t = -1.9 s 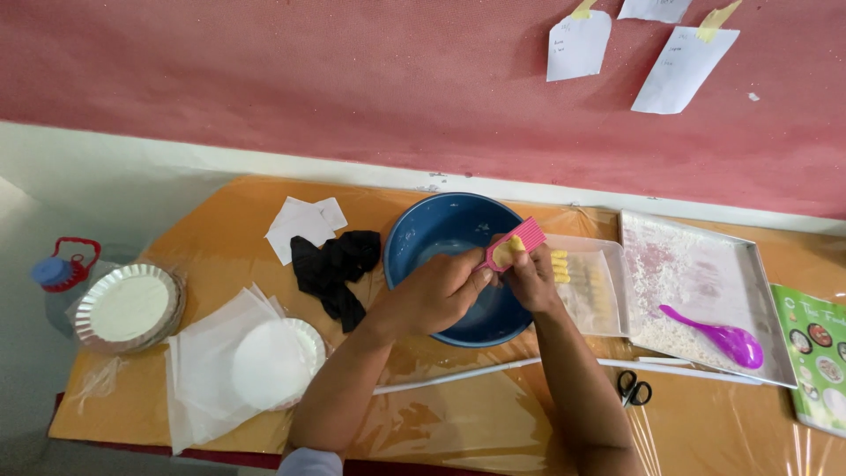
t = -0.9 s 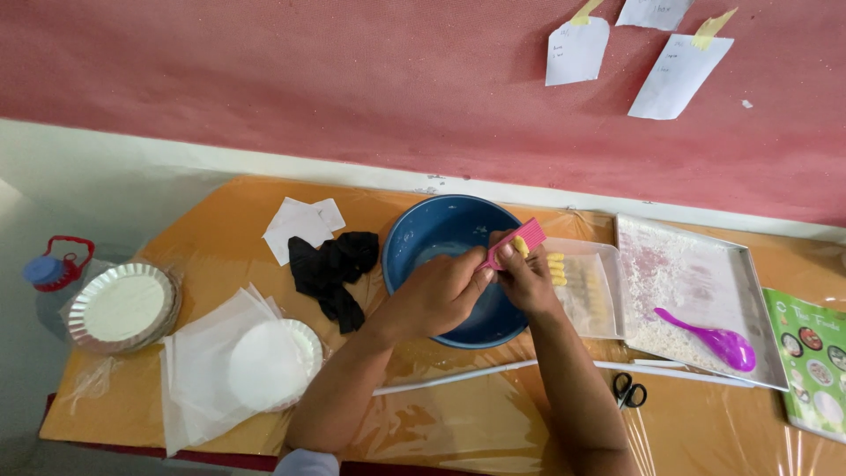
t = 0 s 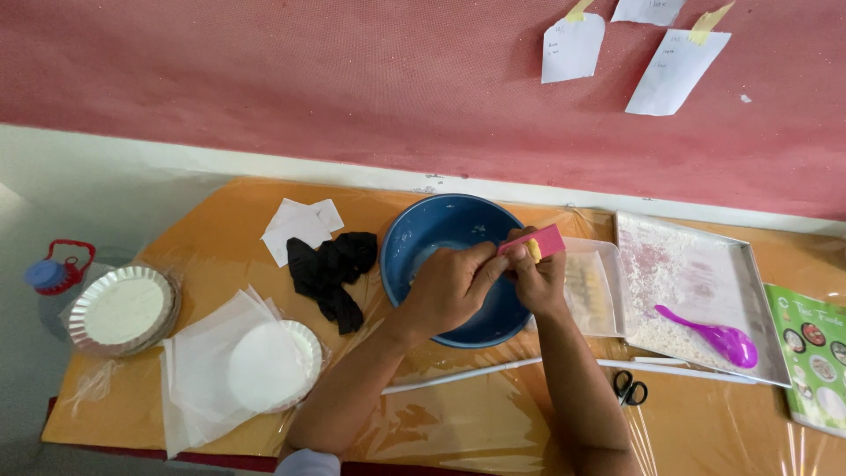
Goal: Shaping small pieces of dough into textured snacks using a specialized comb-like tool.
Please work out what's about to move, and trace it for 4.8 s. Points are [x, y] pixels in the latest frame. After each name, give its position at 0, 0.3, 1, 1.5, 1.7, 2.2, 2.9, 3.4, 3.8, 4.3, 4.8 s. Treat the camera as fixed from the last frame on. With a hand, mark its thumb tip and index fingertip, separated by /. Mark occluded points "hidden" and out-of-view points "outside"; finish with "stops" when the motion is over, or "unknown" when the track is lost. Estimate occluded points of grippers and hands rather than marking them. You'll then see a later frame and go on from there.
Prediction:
pink ridged comb-like paddle: [530, 245] [530, 243] [521, 244] [518, 243] [521, 243] [528, 238] [489, 243] [486, 242] [487, 243] [485, 240] [477, 231]
small yellow dough piece: [533, 250] [535, 247] [522, 243] [521, 240] [524, 242] [525, 239] [488, 239] [488, 242] [489, 244] [487, 241] [480, 233]
left hand: [506, 250]/[492, 280] [506, 247]/[491, 275] [495, 247]/[477, 276] [492, 242]/[474, 278] [493, 245]/[474, 280] [499, 245]/[499, 276] [458, 227]/[460, 206] [493, 255]/[494, 212] [487, 255]/[494, 214] [485, 251]/[490, 216] [488, 246]/[491, 212]
right hand: [519, 242]/[508, 260] [521, 234]/[507, 257] [517, 246]/[509, 269] [523, 240]/[499, 253] [527, 238]/[510, 254] [530, 251]/[506, 253] [490, 251]/[486, 254] [503, 250]/[492, 256] [500, 252]/[505, 228] [501, 256]/[501, 234] [495, 253]/[489, 230]

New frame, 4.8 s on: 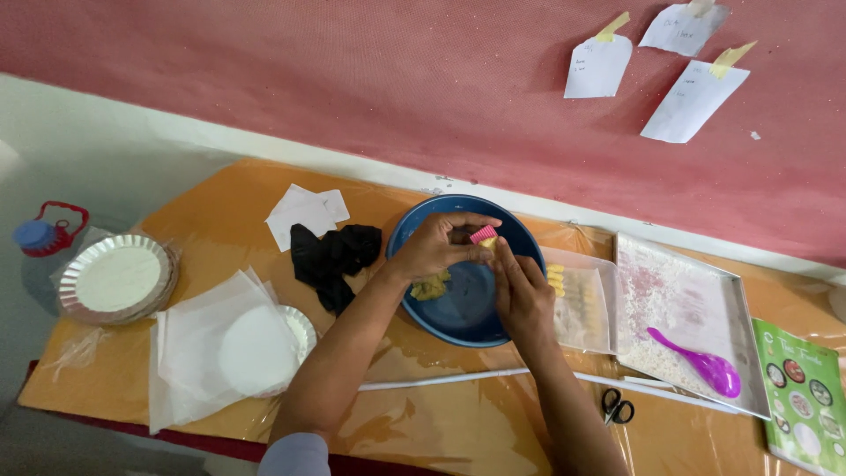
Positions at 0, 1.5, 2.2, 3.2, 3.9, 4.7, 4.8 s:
pink ridged comb-like paddle: [485, 239] [493, 250] [489, 249] [493, 252] [495, 252] stops
left hand: [495, 256]/[500, 222] [507, 256]/[499, 245] [506, 257]/[496, 245] [494, 232]/[492, 237] [495, 237]/[493, 241] [497, 236]/[492, 242] [504, 248]/[501, 236]
right hand: [501, 263]/[498, 239] [499, 261]/[494, 282] [494, 264]/[493, 287] [498, 263]/[489, 280] stops

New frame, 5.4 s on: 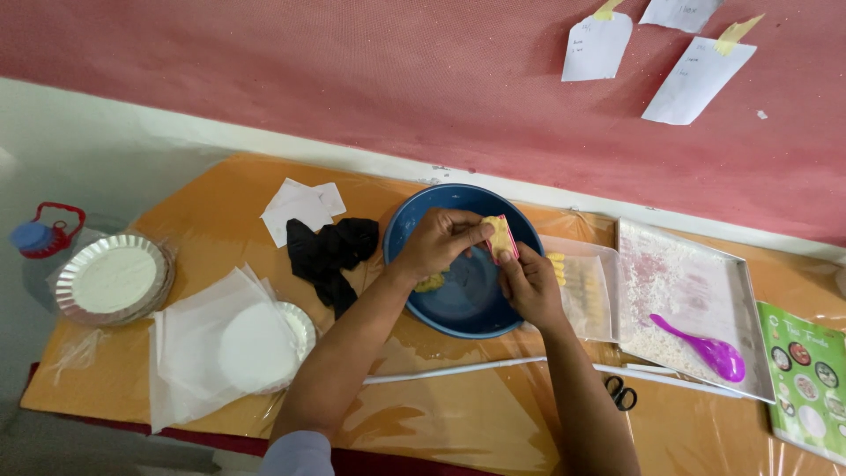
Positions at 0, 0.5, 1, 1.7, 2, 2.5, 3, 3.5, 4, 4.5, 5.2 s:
pink ridged comb-like paddle: [501, 239] [494, 242] [501, 238] [493, 228] [491, 228] [487, 229] [487, 227] [487, 225] [491, 223] [484, 234] [511, 267]
small yellow dough piece: [498, 235] [490, 239] [497, 233] [483, 216] [483, 216] [478, 216] [478, 215] [479, 216] [484, 215] [490, 233] [511, 271]
left hand: [489, 227]/[494, 227] [489, 226]/[487, 237] [494, 231]/[492, 234] [491, 218]/[488, 230] [491, 220]/[489, 230] [497, 223]/[489, 231] [497, 229]/[487, 232] [498, 231]/[486, 231] [506, 236]/[491, 229] [468, 242]/[464, 252] [495, 271]/[494, 278]
right hand: [506, 251]/[498, 269] [498, 256]/[493, 273] [506, 251]/[496, 266] [508, 254]/[490, 255] [507, 256]/[490, 257] [504, 255]/[487, 258] [503, 253]/[486, 256] [503, 255]/[486, 257] [506, 252]/[490, 254] [534, 249]/[530, 237] [535, 258]/[530, 275]

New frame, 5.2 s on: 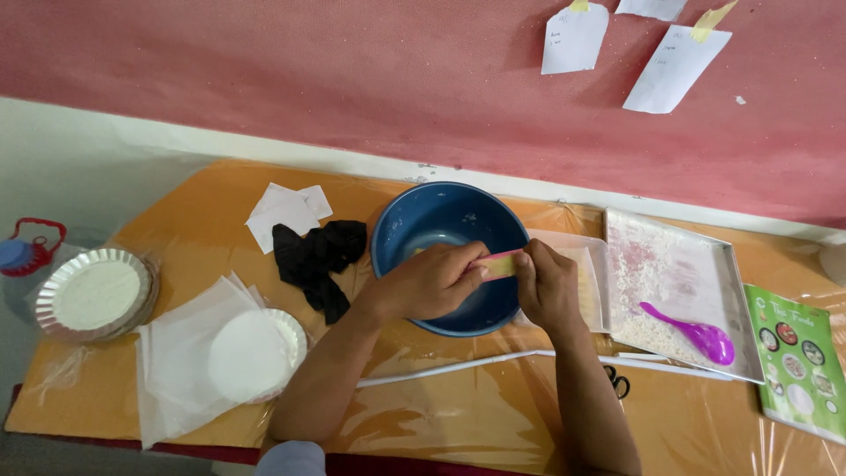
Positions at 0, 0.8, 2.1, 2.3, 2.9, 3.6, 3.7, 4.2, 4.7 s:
pink ridged comb-like paddle: [498, 263] [472, 225] [497, 264] [502, 268] [497, 262] [497, 266] [500, 265] [516, 258] [521, 257]
small yellow dough piece: [498, 267] [475, 225] [496, 267] [506, 271] [497, 265] [500, 269] [502, 268] [522, 255] [531, 255]
left hand: [482, 268]/[482, 275] [455, 223]/[448, 250] [486, 272]/[471, 280] [496, 273]/[477, 287] [487, 266]/[467, 280] [489, 269]/[470, 280] [492, 276]/[480, 281] [482, 270]/[487, 277] [492, 271]/[490, 283]
right hand: [522, 253]/[519, 270] [484, 256]/[507, 257] [510, 257]/[508, 288] [537, 258]/[509, 287] [517, 250]/[509, 282] [523, 246]/[513, 278] [529, 245]/[515, 276] [526, 246]/[513, 258] [517, 253]/[506, 273]

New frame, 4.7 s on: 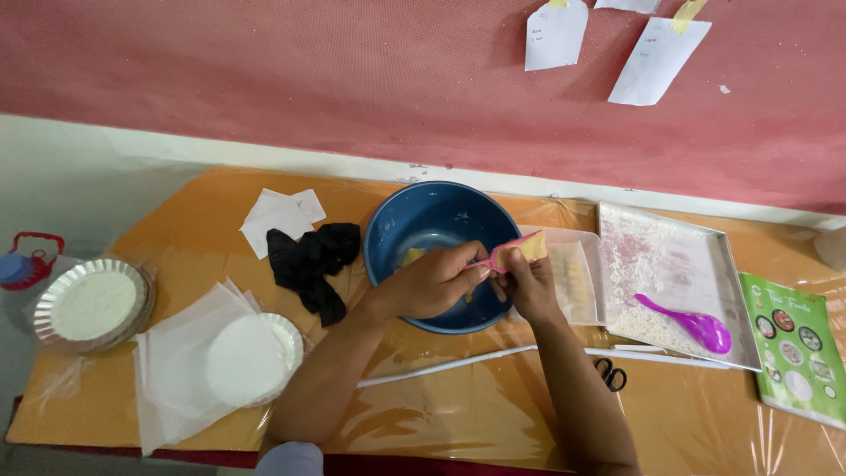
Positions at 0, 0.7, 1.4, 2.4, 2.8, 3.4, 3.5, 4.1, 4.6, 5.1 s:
pink ridged comb-like paddle: [516, 251] [513, 246] [507, 234] [505, 234] [518, 244] [518, 246] [519, 248] [516, 247] [515, 249] [503, 249]
small yellow dough piece: [525, 249] [520, 246] [516, 231] [511, 231] [525, 243] [525, 244] [526, 246] [528, 244] [528, 248] [529, 239]
left hand: [486, 265]/[485, 278] [479, 262]/[482, 271] [466, 259]/[481, 257] [464, 256]/[479, 254] [471, 268]/[488, 264] [465, 273]/[485, 266] [469, 274]/[487, 268] [467, 272]/[485, 264] [465, 278]/[486, 269] [461, 272]/[478, 266]
right hand: [512, 248]/[502, 268] [496, 251]/[493, 266] [487, 235]/[537, 199] [511, 235]/[545, 197] [487, 255]/[531, 208] [504, 256]/[546, 203] [490, 262]/[544, 200] [528, 246]/[577, 192] [496, 255]/[546, 195] [521, 243]/[568, 190]

